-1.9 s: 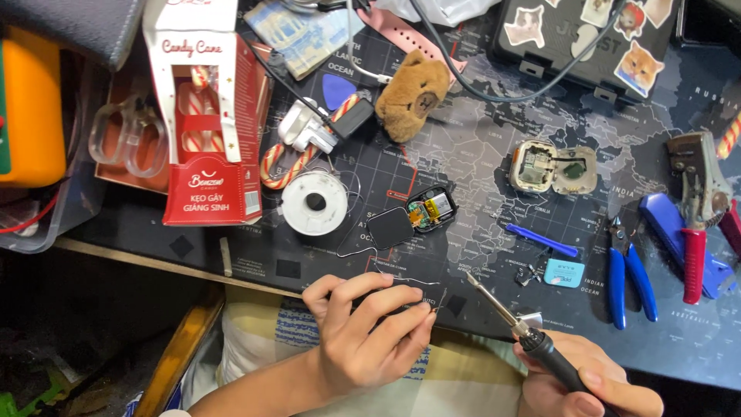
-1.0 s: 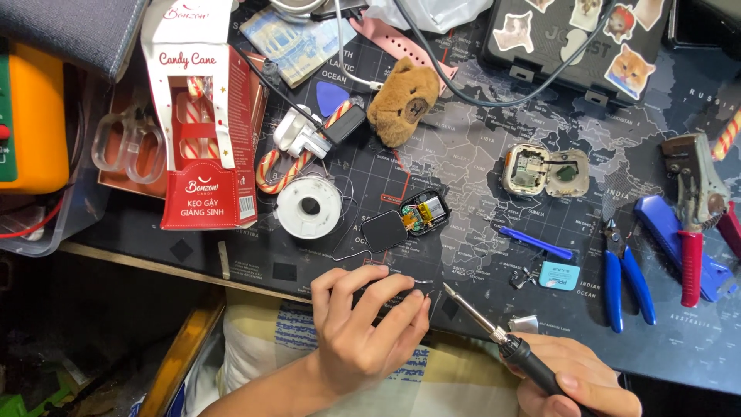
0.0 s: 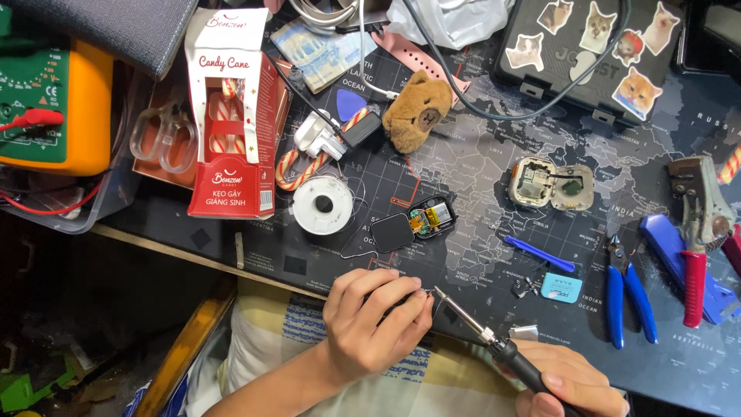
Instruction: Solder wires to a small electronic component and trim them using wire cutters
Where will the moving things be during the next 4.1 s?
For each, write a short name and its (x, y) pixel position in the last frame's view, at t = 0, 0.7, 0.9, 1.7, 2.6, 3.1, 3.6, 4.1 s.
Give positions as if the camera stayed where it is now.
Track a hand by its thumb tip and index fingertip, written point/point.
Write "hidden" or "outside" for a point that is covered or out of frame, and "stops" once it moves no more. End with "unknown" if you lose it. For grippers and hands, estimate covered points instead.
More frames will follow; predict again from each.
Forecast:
right hand: (562, 407)/(564, 384) (557, 404)/(560, 381) (556, 405)/(561, 381) (557, 404)/(557, 381) (554, 400)/(555, 381) (550, 399)/(550, 380) (553, 401)/(552, 384) (549, 393)/(549, 378)

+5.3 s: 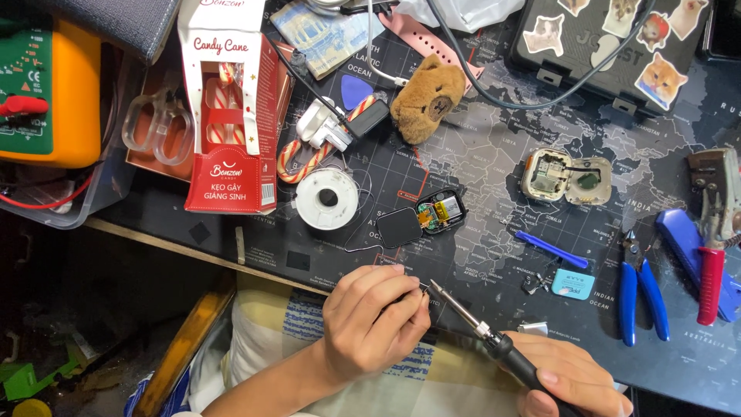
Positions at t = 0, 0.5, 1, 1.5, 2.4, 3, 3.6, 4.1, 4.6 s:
soldering iron with black handle: (498, 344) (494, 346) (493, 345) (504, 342) outside outside outside (665, 403) (575, 360)
short thin red wire: (424, 291) (423, 290) (422, 288) (424, 291) hidden hidden hidden (519, 354) hidden
left hand: (423, 294)/(420, 298) (422, 293)/(419, 297) (421, 292)/(418, 297) (420, 296)/(417, 301) (428, 313)/(423, 316) unknown
right hand: (552, 396)/(551, 377) (550, 394)/(551, 377) (544, 393)/(549, 377) (555, 393)/(559, 377) outside outside outside outside (532, 365)/(579, 405)

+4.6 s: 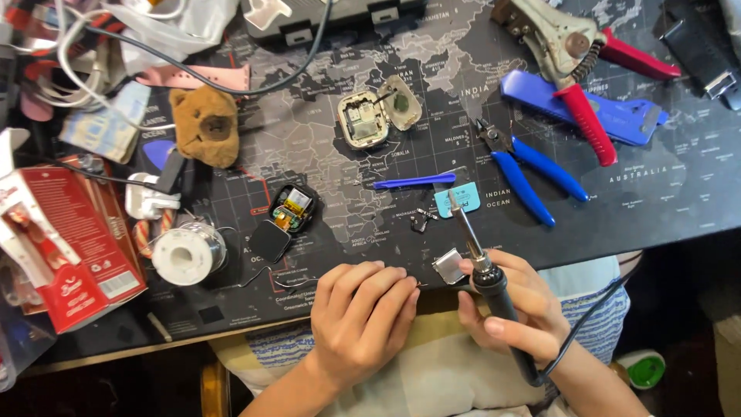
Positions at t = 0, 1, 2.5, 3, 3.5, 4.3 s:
soldering iron with black handle: (489, 278) (491, 274) (558, 334) (556, 312) (487, 302) (481, 310)
left hand: (414, 290)/(409, 282) (437, 311)/(431, 301) (442, 294)/(435, 294) (441, 301)/(438, 291) (442, 307)/(441, 296) (436, 310)/(436, 299)
right hand: (462, 300)/(492, 324) (464, 297)/(502, 314) (627, 363)/(625, 341) (555, 356)/(569, 348) (467, 335)/(473, 313) (465, 339)/(481, 327)

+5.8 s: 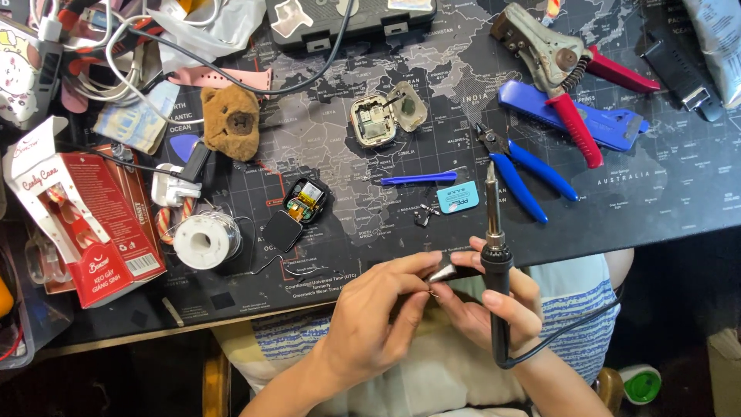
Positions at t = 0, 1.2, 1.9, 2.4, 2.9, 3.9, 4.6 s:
soldering iron with black handle: (497, 259) (560, 253) (544, 324) (536, 329) (532, 334) (526, 288) (524, 288)
small silver battery: (442, 273) (449, 245) stops
left hand: (425, 295)/(428, 289) (439, 238)/(431, 235) (431, 239)/(432, 239) (426, 227)/(434, 232) (419, 230)/(432, 231) (426, 235)/(430, 232) (427, 235)/(430, 233)
right hand: (442, 289)/(492, 300) (608, 265)/(582, 266) (588, 304)/(548, 313) (573, 312)/(541, 319) (568, 318)/(540, 327) (563, 281)/(557, 296) (560, 282)/(556, 296)

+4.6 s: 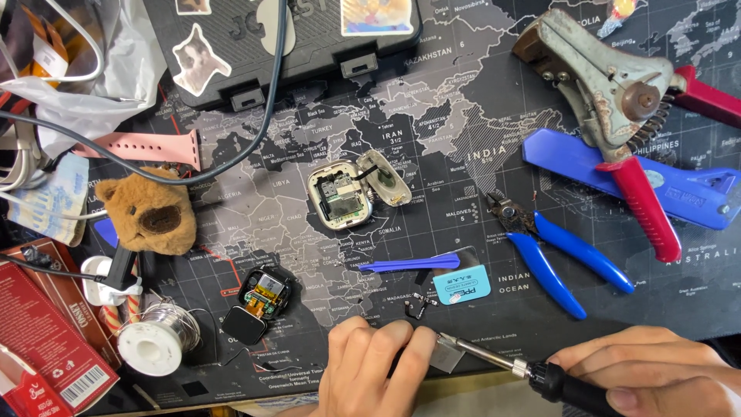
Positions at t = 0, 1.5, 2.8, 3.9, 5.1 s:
right hand: (597, 388)/(589, 396) (597, 392)/(581, 395) (599, 385)/(589, 401) (612, 401)/(607, 397) (616, 399)/(603, 406)

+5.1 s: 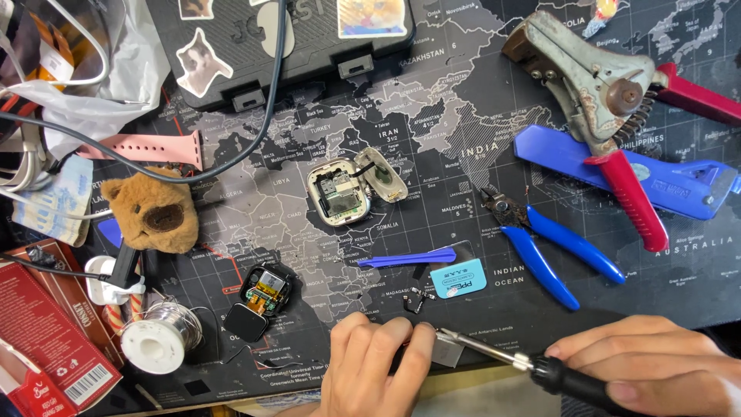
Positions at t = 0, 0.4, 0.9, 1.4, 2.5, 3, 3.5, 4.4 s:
soldering iron with black handle: (549, 373) (611, 375) (613, 373) (609, 368) (607, 366) (598, 362) (599, 360) (608, 357)
left hand: (416, 342)/(425, 327) (423, 349)/(426, 328) (418, 340)/(426, 327) (429, 342)/(424, 321) (419, 332)/(417, 326) (447, 361)/(427, 331) (453, 345)/(437, 337) (479, 391)/(427, 336)
right hand: (609, 385)/(597, 393) (682, 387)/(617, 389) (688, 384)/(630, 388) (683, 381)/(659, 350) outside/(615, 370) outside/(615, 361) outside/(604, 366) outside/(623, 370)

